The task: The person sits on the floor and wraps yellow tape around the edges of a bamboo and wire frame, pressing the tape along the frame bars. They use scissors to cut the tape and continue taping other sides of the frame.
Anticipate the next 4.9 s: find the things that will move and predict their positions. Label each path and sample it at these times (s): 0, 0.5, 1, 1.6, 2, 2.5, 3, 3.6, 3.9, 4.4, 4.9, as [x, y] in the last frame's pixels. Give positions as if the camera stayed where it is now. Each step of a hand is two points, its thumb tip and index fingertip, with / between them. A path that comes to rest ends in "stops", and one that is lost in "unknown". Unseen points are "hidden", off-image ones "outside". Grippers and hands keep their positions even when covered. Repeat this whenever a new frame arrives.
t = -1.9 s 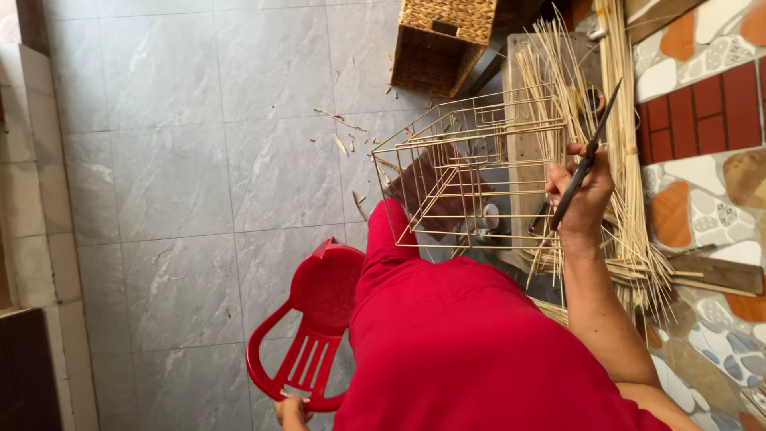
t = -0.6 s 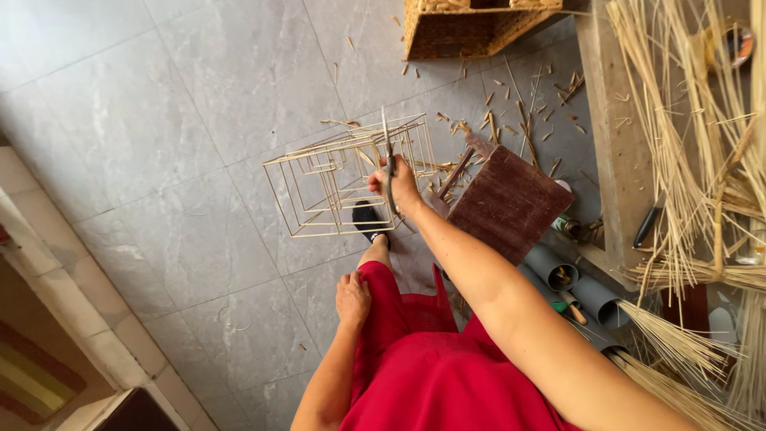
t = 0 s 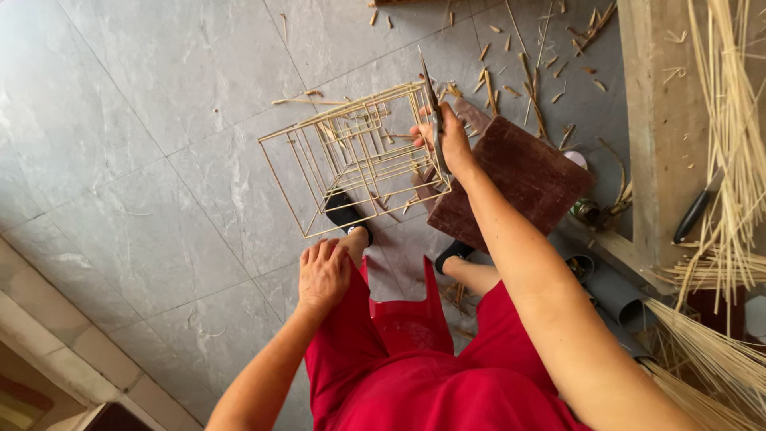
metal scissors: [434, 120] [431, 120] [414, 109] [539, 143] [706, 174] [721, 184] stops
box-shaped wire frame: [357, 162] [358, 156] [349, 152] [358, 156] [358, 156] [358, 156] [358, 156] [358, 156] [372, 153] [370, 146] [286, 120]
stack of nested wire frames: [354, 159] [355, 156] [345, 151] [358, 159] [358, 159] [358, 159] [358, 159] [358, 159] [373, 155] [371, 148] [289, 123]
dark wooden stool: [515, 186] [515, 186] [515, 186] [515, 186] [515, 186] [515, 186] [515, 186] [508, 194] [509, 192] [515, 186] [444, 177]
left hand: [345, 258]/[345, 247] [334, 250]/[338, 245] [316, 250]/[322, 243] [315, 241]/[319, 236] [319, 241]/[321, 236] [336, 239]/[331, 237] [335, 249]/[333, 238] [315, 196]/[295, 172] [319, 172]/[308, 143] [304, 149]/[287, 121] [219, 139]/[192, 127]
right hand: [410, 118]/[415, 100] [413, 126]/[402, 98] [394, 120]/[396, 92] [523, 146]/[524, 133] [685, 174]/[727, 167] [523, 211]/[547, 195] [433, 243]/[428, 240] [500, 242]/[460, 237] [510, 234]/[468, 227] [507, 225]/[487, 209] [450, 213]/[437, 201]

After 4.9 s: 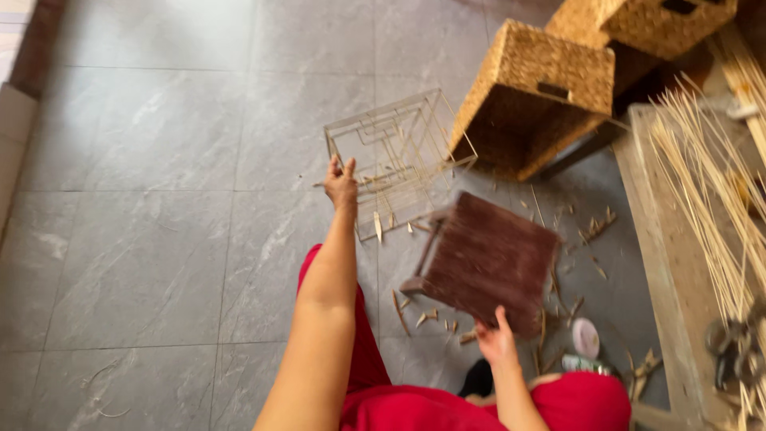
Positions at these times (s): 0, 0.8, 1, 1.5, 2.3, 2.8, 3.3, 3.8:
left hand: [354, 137]/[334, 129] [381, 179]/[383, 170] [411, 214]/[417, 210] [415, 264]/[417, 254] [454, 250]/[460, 218] [465, 278]/[463, 224] [446, 286]/[441, 236] [452, 284]/[449, 233]
right hand: [499, 282]/[482, 277] [387, 390]/[387, 394] [380, 392]/[380, 397] [406, 369]/[409, 378] [516, 291]/[508, 282] [764, 206]/outside [743, 201]/[746, 208] [765, 181]/outside

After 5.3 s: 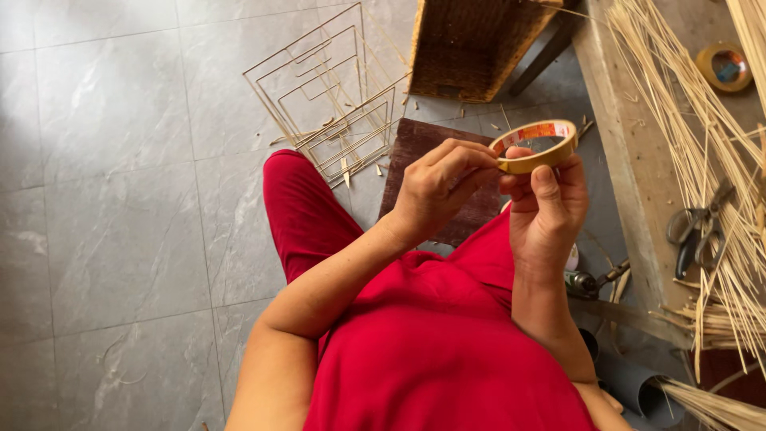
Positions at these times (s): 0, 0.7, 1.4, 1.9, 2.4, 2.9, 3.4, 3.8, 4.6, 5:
thin yellow tape roll: [534, 146] [445, 216] [416, 226] [501, 208] [516, 205] [524, 204] [523, 205] [532, 208] [542, 214] [540, 210]
left hand: [494, 169]/[490, 159] [427, 213]/[421, 210] [407, 226]/[393, 221] [443, 228]/[460, 215] [410, 323]/[444, 314] [311, 95]/[323, 73] [270, 47]/[248, 32] [270, 57]/[268, 73] [294, 96]/[291, 119] [294, 98]/[300, 111]
right hand: [544, 166]/[545, 152] [465, 212]/[467, 193] [411, 230]/[411, 223] [505, 191]/[505, 187] [538, 186]/[539, 182] [555, 182]/[550, 181] [556, 180]/[550, 182] [566, 187]/[561, 187] [576, 194]/[571, 195] [573, 191]/[569, 191]

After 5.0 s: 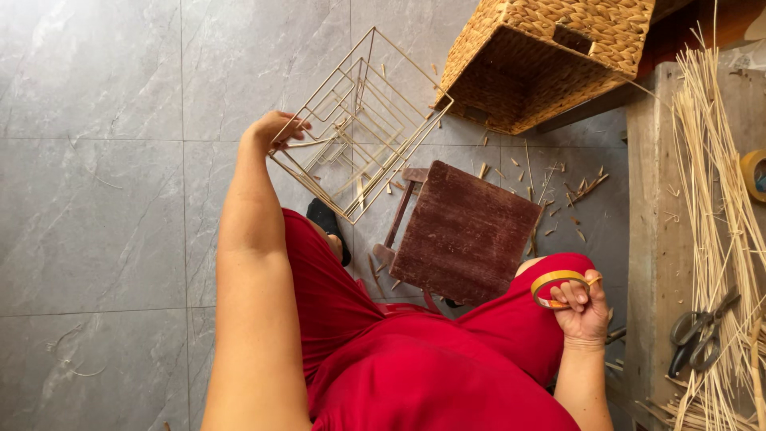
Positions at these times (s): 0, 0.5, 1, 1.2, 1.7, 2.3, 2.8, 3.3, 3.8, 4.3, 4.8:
box-shaped wire frame: [354, 123] [257, 83] [144, 68] [154, 94] [440, 233] [486, 293] [493, 273] [484, 257] [489, 241] [495, 239] [493, 235]
stack of nested wire frames: [360, 126] [360, 126] [360, 126] [360, 126] [360, 126] [360, 126] [360, 126] [360, 126] [375, 123] [330, 122] [309, 204]
thin yellow tape roll: [560, 289] [561, 289] [557, 287] [557, 287] [567, 307] [563, 337] [531, 346] [528, 335] [542, 320] [545, 318] [552, 311]
left hand: [321, 112]/[323, 124] [223, 70]/[232, 75] [87, 96]/[114, 87] [29, 123]/[81, 129] [311, 216]/[301, 227] [473, 313]/[442, 302] [479, 316]/[460, 307] [323, 145]/[294, 127] [318, 124]/[320, 126] [263, 112]/[261, 105] [268, 134]/[232, 121]
right hand: [598, 280]/[594, 277] [601, 279]/[595, 278] [596, 276]/[591, 276] [598, 278]/[592, 279] [611, 309]/[603, 309] [592, 334]/[597, 329] [560, 338]/[562, 336] [563, 329]/[562, 325] [570, 313]/[569, 310] [564, 294]/[551, 297] [581, 296]/[580, 297]

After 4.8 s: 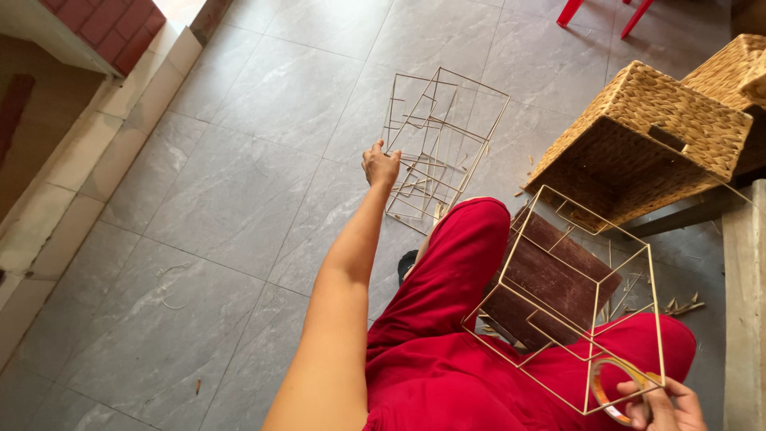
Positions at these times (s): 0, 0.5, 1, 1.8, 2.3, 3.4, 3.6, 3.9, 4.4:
thin yellow tape roll: [622, 390] [647, 419] [538, 343] [507, 310] [513, 309] [693, 417] [688, 412] [678, 405] [670, 398]
left hand: [405, 141]/[383, 128] [488, 271]/[499, 260] [503, 329]/[513, 311] [480, 275]/[480, 275] [484, 275]/[489, 273] [473, 272]/[476, 280] [472, 272]/[476, 280] [475, 274]/[473, 269] [508, 297]/[518, 289]
right hand: [660, 379]/[658, 382] [697, 416]/[699, 416] [527, 326]/[534, 324] [526, 336]/[529, 313] [537, 323]/[539, 304] [681, 420]/[701, 423] [672, 412]/[692, 417] [665, 401]/[683, 406] [590, 353]/[598, 342]

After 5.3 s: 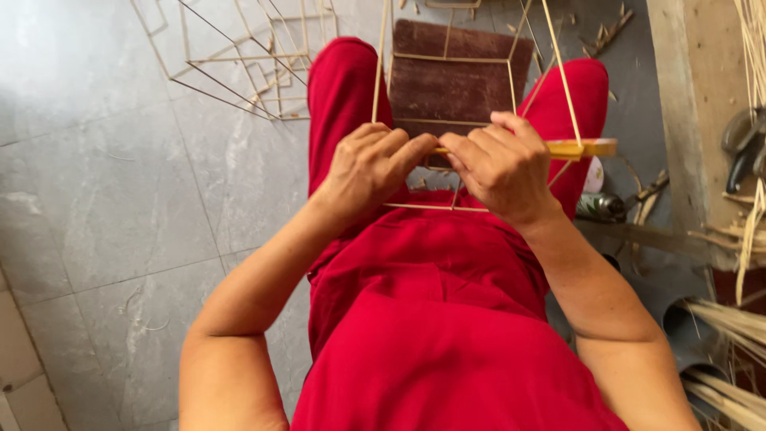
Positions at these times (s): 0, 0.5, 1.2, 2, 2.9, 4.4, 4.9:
box-shaped wire frame: [469, 102] [470, 95] [469, 102] [464, 105] [500, 146] [466, 98] [481, 98]
thin yellow tape roll: [583, 148] [583, 148] [572, 154] [561, 160] [488, 139] [664, 156] [673, 141]
left hand: [417, 156]/[433, 137] [443, 153]/[435, 149] [489, 145]/[490, 136] [564, 157]/[557, 148] [422, 131]/[412, 138] [349, 103]/[346, 98] [340, 97]/[339, 93]
right hand: [448, 150]/[448, 139] [464, 156]/[460, 135] [517, 145]/[510, 137] [567, 159]/[571, 137] [489, 155]/[516, 134] [651, 188]/[678, 178] [656, 149]/[675, 157]

